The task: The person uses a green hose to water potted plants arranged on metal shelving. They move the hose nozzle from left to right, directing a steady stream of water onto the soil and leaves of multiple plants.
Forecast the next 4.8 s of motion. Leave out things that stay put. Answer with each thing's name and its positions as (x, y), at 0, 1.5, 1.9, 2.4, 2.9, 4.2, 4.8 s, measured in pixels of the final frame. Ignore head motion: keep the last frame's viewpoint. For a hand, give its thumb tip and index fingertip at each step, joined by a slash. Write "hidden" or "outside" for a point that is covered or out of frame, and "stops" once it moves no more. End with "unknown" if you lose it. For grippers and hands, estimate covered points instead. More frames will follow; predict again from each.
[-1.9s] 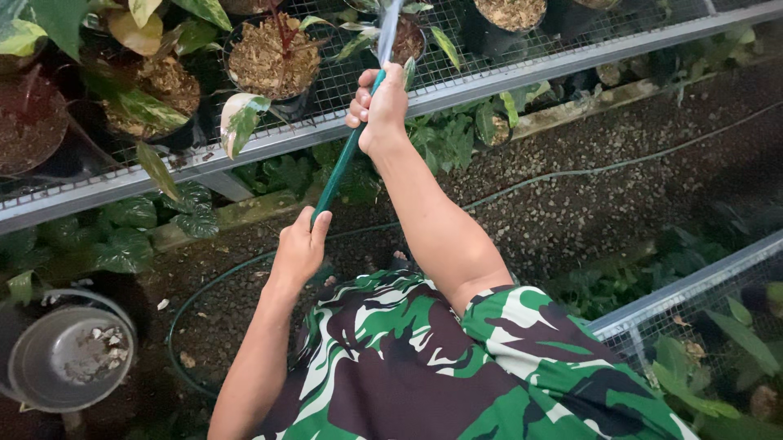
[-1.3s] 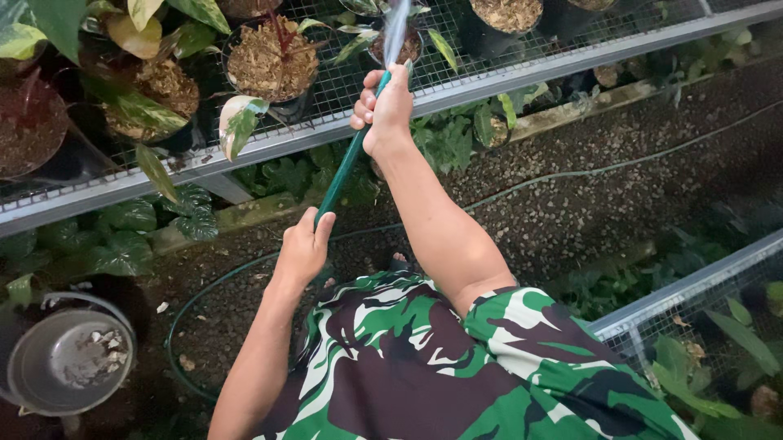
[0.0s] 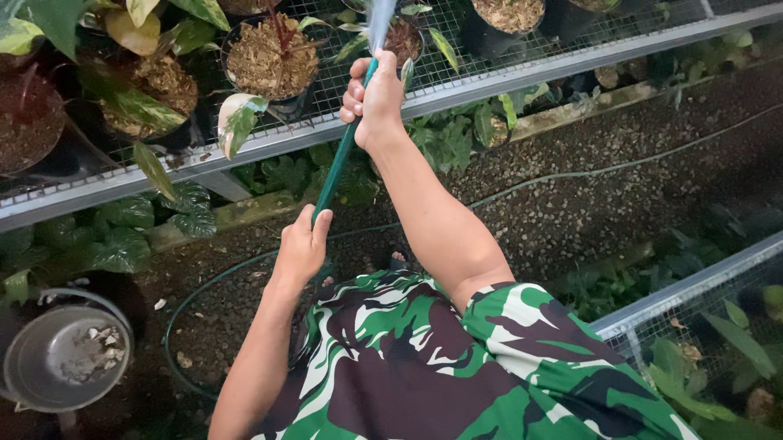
right hand: (381, 51)/(359, 71) (386, 59)/(365, 77) (393, 63)/(372, 79) (399, 64)/(377, 80) (386, 53)/(365, 71) (383, 51)/(361, 71) (387, 56)/(366, 73)

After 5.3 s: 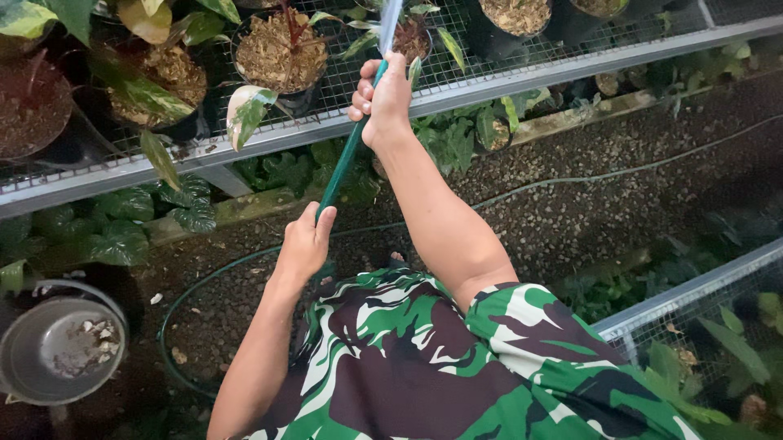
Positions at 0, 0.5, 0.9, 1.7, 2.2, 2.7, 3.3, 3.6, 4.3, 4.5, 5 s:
right hand: (390, 53)/(369, 71) (390, 52)/(368, 70) (390, 52)/(367, 68) (393, 51)/(370, 68) (401, 57)/(377, 72) (403, 56)/(379, 72) (404, 56)/(381, 71) (401, 49)/(378, 63) (392, 44)/(371, 61) (399, 45)/(376, 61) (395, 33)/(371, 51)

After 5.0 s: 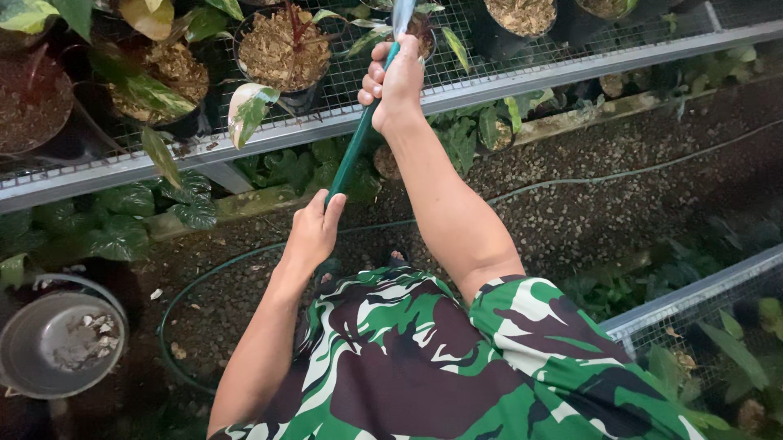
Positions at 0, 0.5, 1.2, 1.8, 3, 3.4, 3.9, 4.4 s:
green garden hose: (351, 153) (346, 179) (358, 193) (346, 198) (368, 186) stops
left hand: (340, 196)/(334, 206) (330, 218)/(322, 225) (340, 231)/(330, 240) (332, 235)/(322, 241) (354, 223)/(346, 229) (350, 223)/(340, 231) stops
right hand: (404, 36)/(380, 53) (404, 77)/(381, 91) (422, 100)/(399, 114) (404, 101)/(383, 118) (432, 93)/(410, 108) (425, 93)/(404, 106) (426, 100)/(404, 113) (426, 104)/(404, 117)

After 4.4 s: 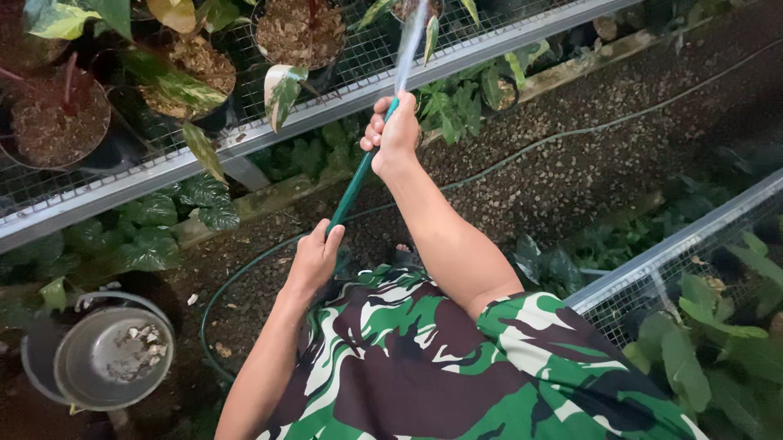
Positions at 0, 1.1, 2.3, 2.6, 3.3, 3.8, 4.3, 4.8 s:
right hand: (403, 92)/(383, 108) (416, 77)/(393, 95) (403, 89)/(382, 106) (410, 94)/(388, 110) (401, 83)/(380, 100) (396, 86)/(376, 105) (401, 94)/(381, 112) (403, 99)/(382, 114)

